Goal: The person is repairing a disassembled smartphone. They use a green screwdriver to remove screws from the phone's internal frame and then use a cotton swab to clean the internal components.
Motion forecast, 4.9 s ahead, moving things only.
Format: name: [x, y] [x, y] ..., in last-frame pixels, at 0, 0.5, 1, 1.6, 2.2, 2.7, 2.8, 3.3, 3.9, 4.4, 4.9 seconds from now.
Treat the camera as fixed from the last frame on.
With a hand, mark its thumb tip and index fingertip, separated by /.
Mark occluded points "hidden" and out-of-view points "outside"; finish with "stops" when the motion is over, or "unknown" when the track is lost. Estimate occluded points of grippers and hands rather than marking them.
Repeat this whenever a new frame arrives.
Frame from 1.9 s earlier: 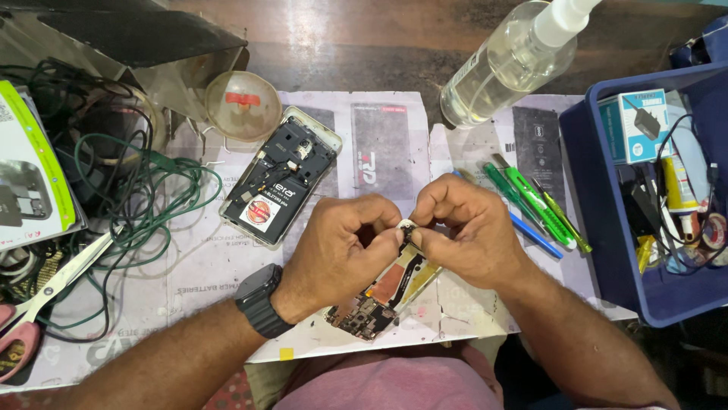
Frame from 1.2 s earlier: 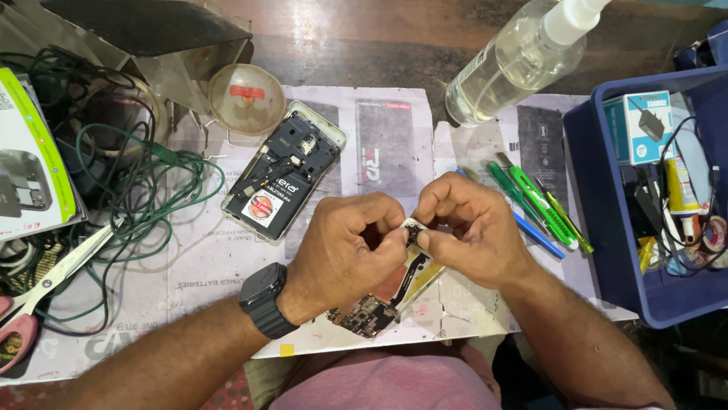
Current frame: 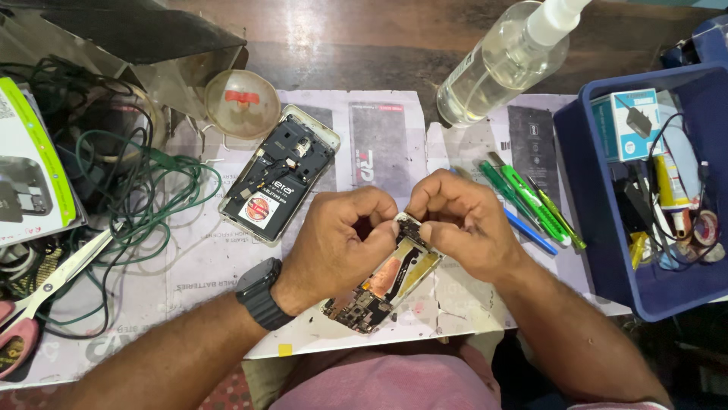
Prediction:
opened smartphone frame with exposed circuit board: [383, 274] [384, 277] [384, 268] [380, 275] [398, 276] [390, 276] [393, 272] [420, 247] [427, 244] [425, 245] [420, 243]
left hand: [390, 227]/[389, 227] [392, 226]/[393, 227] [391, 217]/[391, 222] [394, 216]/[394, 222] [405, 217]/[404, 221] [398, 217]/[404, 219] [391, 212]/[406, 219] [393, 250]/[413, 224] [391, 246]/[419, 224] [388, 240]/[412, 220] [387, 233]/[407, 211]
right hand: [425, 230]/[418, 215] [412, 228]/[412, 212] [472, 213]/[474, 176] outside/[439, 385] outside/[425, 376] [431, 250]/[419, 205] [435, 246]/[421, 205] [468, 216]/[465, 180] [474, 230]/[461, 196] [476, 245]/[462, 202] [471, 252]/[457, 210]

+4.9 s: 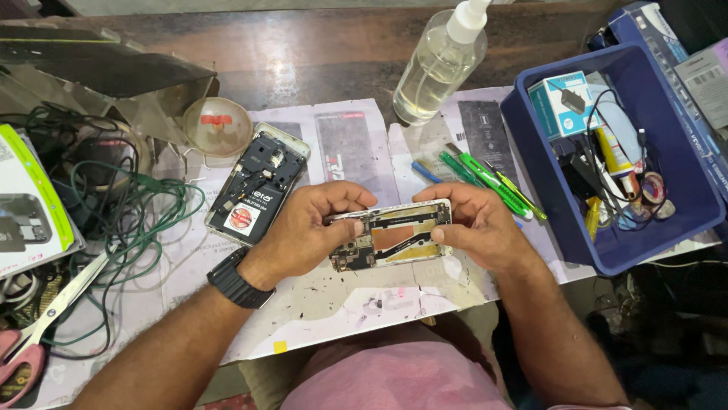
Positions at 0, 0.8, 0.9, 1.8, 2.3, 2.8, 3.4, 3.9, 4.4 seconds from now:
opened smartphone frame with exposed circuit board: [389, 235] [385, 235] [385, 234] [386, 223] [379, 233] [377, 238] [367, 240] [363, 242] [375, 238]
left hand: [358, 228]/[373, 207] [358, 222]/[368, 203] [357, 219]/[366, 202] [358, 220]/[368, 190] [353, 209]/[360, 206] stops
right hand: [435, 236]/[418, 202] [432, 241]/[416, 205] [432, 240]/[417, 205] [431, 228]/[421, 197] [422, 239]/[412, 203] [386, 217]/[381, 195] [382, 215]/[378, 200] [371, 215]/[374, 203] [388, 213]/[382, 193]

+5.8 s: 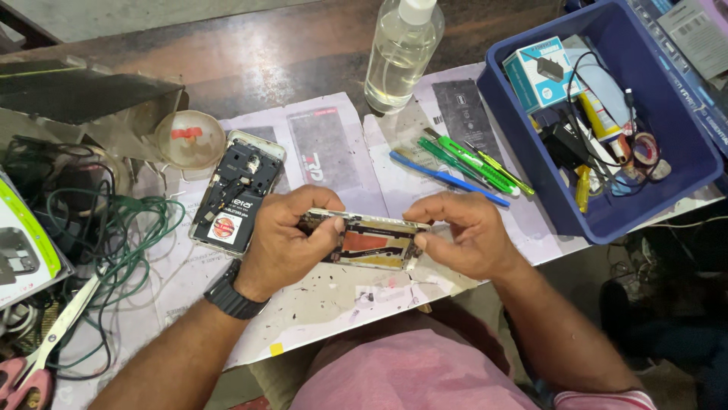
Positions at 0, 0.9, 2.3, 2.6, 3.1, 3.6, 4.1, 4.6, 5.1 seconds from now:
opened smartphone frame with exposed circuit board: [366, 239] [377, 236] [360, 204] [361, 210] [370, 221] [378, 229] [371, 225] [354, 226] [356, 228]
left hand: [340, 221]/[341, 215] [348, 229]/[350, 218] [341, 205]/[342, 166] [345, 206]/[343, 179] [352, 221]/[353, 178] [350, 223]/[333, 176] [350, 267]/[363, 247] [351, 278]/[355, 264] [349, 286]/[356, 274]
right hand: [420, 239]/[412, 216] [432, 240]/[429, 219] [419, 225]/[403, 204] [416, 225]/[405, 206] [403, 227]/[398, 196] [410, 231]/[404, 202] [402, 222]/[398, 200] [360, 192]/[362, 175] [225, 199]/[205, 193]

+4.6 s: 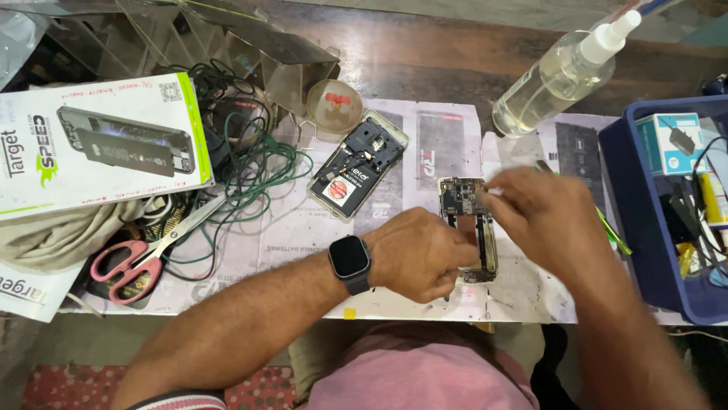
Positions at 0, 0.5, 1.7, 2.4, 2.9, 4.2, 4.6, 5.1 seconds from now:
opened smartphone frame with exposed circuit board: [468, 229] [465, 232] [483, 234] [483, 234] [483, 234] [476, 235] [473, 232] [473, 229]
small black plastic speaker cover strip: [338, 165] [336, 164] [488, 248] [492, 250] [498, 251] [480, 287] [474, 284] [472, 282]
left hand: [448, 276]/[457, 264] [442, 282]/[451, 274] [469, 246]/[476, 235] [474, 244]/[482, 236] [463, 232]/[461, 225] [446, 253]/[457, 234] [445, 254]/[455, 230] [448, 266]/[451, 237]
right hand: [484, 200]/[490, 186] [355, 168]/[341, 156] [505, 252]/[519, 254] [494, 263]/[513, 237] [504, 263]/[519, 238] [492, 301]/[497, 273] [487, 300]/[491, 272] [485, 300]/[489, 269]

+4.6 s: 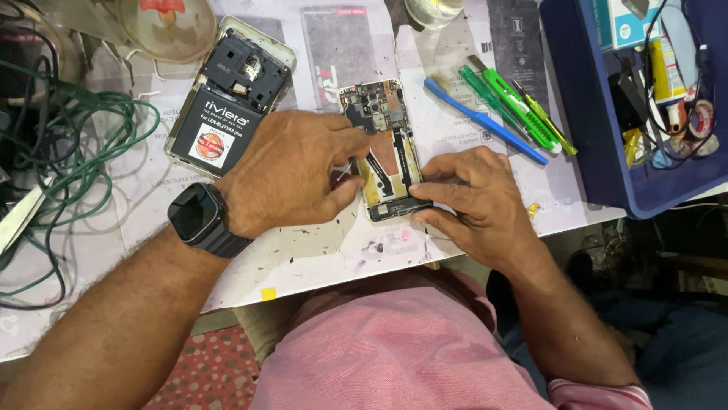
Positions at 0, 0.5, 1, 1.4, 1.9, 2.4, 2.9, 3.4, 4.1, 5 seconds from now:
opened smartphone frame with exposed circuit board: [383, 149] [382, 147] [384, 145] [382, 145] [385, 143] [395, 140] [396, 141] [392, 162] [397, 190] [429, 160]
small black plastic speaker cover strip: [402, 207] [399, 206] [401, 203] [400, 203] [399, 197] [403, 193] [404, 194] [395, 215] [398, 244] [421, 230]
left hand: [356, 183]/[365, 150] [362, 197]/[360, 160] [367, 211]/[373, 163] [366, 209]/[367, 164] [361, 212]/[382, 159] [353, 188]/[371, 163] [357, 178]/[367, 161] [355, 196]/[364, 176] [365, 230]/[372, 215] [401, 185]/[404, 115]
right hand: [416, 224]/[415, 192] [413, 224]/[412, 190] [413, 221]/[413, 185] [413, 219]/[412, 189] [424, 191]/[426, 155] [403, 86]/[402, 55] [386, 86]/[403, 73] [386, 98]/[406, 91] [421, 266]/[406, 263] [454, 222]/[444, 234]

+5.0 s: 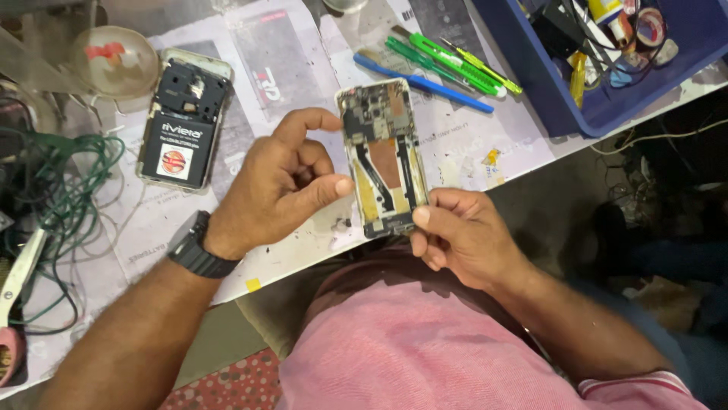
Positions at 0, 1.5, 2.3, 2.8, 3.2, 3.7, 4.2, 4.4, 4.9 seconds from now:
opened smartphone frame with exposed circuit board: [382, 157] [349, 114] [321, 109] [315, 106] [313, 104] [310, 106] [304, 108] stops
small black plastic speaker cover strip: [392, 224] [364, 180] [365, 162] [361, 158] [362, 156] [362, 155] [357, 157] stops
left hand: [349, 184]/[340, 121] [343, 163]/[305, 81] [327, 143]/[324, 110] [329, 146]/[319, 106] [328, 145]/[319, 106] [329, 148]/[319, 113] stops
right hand: [422, 210]/[416, 224] [396, 166]/[382, 173] [355, 200]/[391, 136] [343, 188]/[379, 123] [346, 185]/[379, 123] [348, 185]/[376, 118] [347, 186]/[366, 126] stops

